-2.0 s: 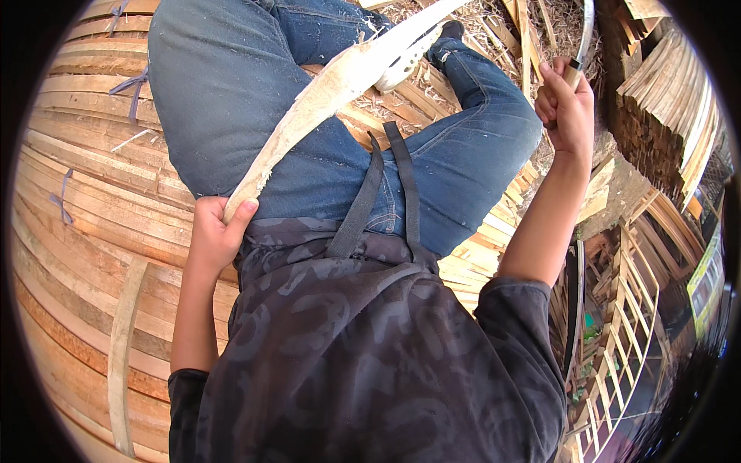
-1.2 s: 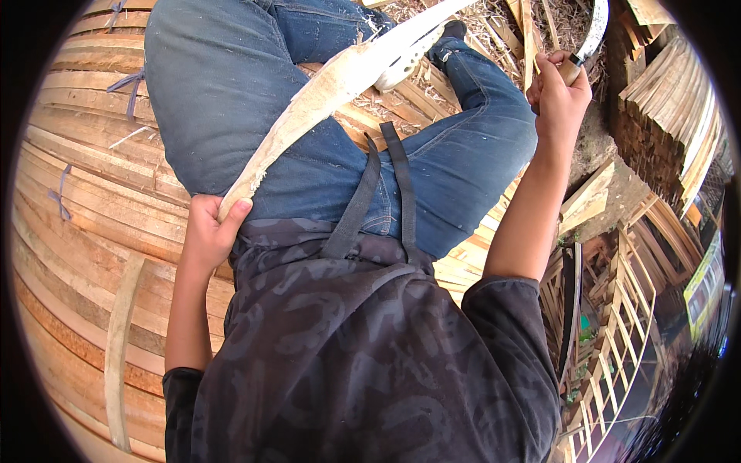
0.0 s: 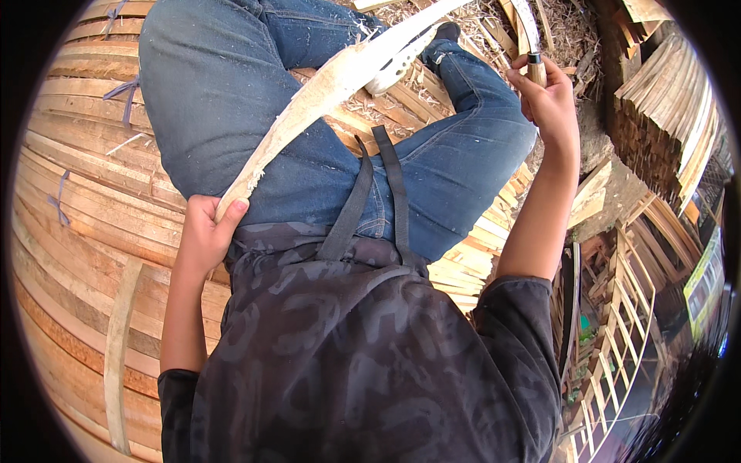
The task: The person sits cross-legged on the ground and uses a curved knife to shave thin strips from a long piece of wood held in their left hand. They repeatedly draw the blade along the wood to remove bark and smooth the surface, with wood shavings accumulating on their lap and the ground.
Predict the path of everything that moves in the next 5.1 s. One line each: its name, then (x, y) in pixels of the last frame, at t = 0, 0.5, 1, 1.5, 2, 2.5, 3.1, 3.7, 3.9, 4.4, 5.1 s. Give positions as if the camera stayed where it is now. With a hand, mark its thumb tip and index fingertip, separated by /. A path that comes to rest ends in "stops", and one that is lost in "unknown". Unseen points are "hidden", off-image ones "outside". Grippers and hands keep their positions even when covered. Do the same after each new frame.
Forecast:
curved knife with wooden handle: (533, 41) (534, 45) (571, 47) (523, 27) (536, 41) (556, 56) (604, 69) (520, 38) (492, 52) (531, 40) (536, 44)
right hand: (517, 69)/(521, 67) (503, 75)/(508, 72) (522, 63)/(527, 66) (500, 54)/(500, 54) (549, 62)/(521, 72) (541, 76)/(533, 105) (575, 65)/(557, 77) (500, 63)/(492, 78) (498, 84)/(496, 98) (491, 64)/(500, 73) (501, 70)/(514, 78)

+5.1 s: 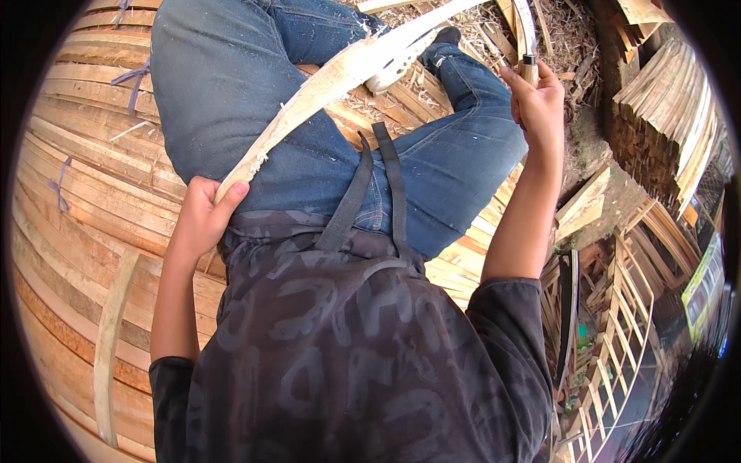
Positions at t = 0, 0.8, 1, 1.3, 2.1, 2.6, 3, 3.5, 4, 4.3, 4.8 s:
long pale wood strip: (359, 63) (364, 65) (362, 67) (357, 53) (354, 60) (358, 61) (346, 56) (356, 49) (354, 56) (352, 58) (353, 47)
curved knife with wooden handle: (528, 41) (586, 43) (513, 50) (526, 26) (516, 58) (428, 54) (509, 40) (422, 44) (408, 49) (455, 32) (421, 31)
left hand: (246, 185)/(219, 217) (244, 183)/(212, 215) (246, 184)/(216, 218) (244, 180)/(214, 215) (247, 178)/(220, 214) (246, 182)/(214, 213) (245, 183)/(212, 213) (241, 180)/(210, 216) (239, 178)/(209, 208) (234, 173)/(199, 206) (227, 167)/(196, 203)
right hand: (495, 67)/(508, 74) (552, 62)/(554, 68) (502, 80)/(510, 85) (511, 48)/(515, 43) (489, 70)/(501, 75) (442, 90)/(454, 90) (511, 71)/(515, 80) (442, 81)/(456, 78) (437, 80)/(454, 84) (459, 58)/(471, 71) (429, 63)/(444, 77)

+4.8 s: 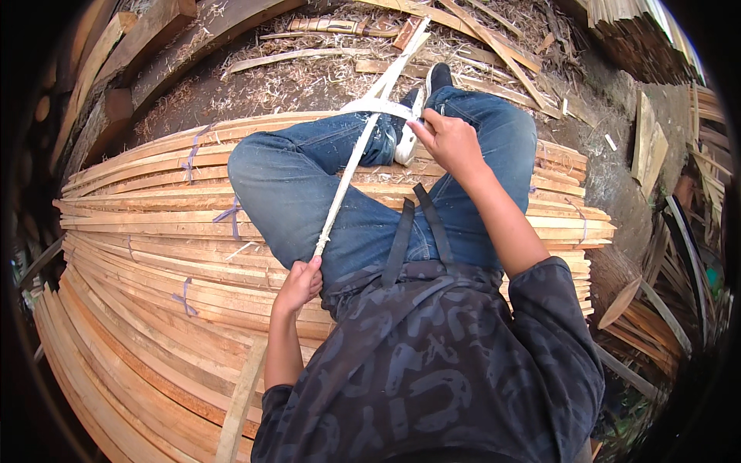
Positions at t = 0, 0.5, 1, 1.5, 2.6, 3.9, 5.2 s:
long pale wood strip: (362, 144) (357, 131) (339, 135) (344, 140) (357, 136) (368, 138) (360, 149)
curved knife with wooden handle: (391, 109) (423, 70) (367, 129) (366, 96) (398, 49) (355, 134) (366, 153)
left hand: (318, 253)/(304, 282) (316, 253)/(307, 283) (330, 258)/(325, 280) (326, 257)/(326, 281) (336, 255)/(330, 279) (328, 262)/(330, 281) (331, 271)/(326, 282)
right hand: (409, 127)/(429, 128) (439, 92)/(457, 104) (382, 142)/(413, 148) (381, 99)/(420, 106) (404, 70)/(444, 84) (367, 148)/(388, 151) (380, 152)/(418, 143)

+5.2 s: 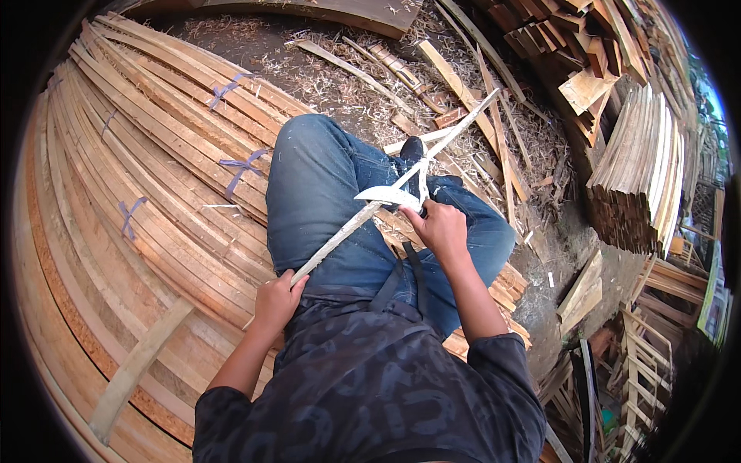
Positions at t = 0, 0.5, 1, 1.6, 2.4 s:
curved knife with wooden handle: (396, 197) (410, 181) (414, 190) (419, 163) (408, 182)
right hand: (411, 203)/(438, 213) (420, 189)/(443, 201) (419, 203)/(431, 218) (423, 179)/(443, 193) (414, 192)/(437, 198)

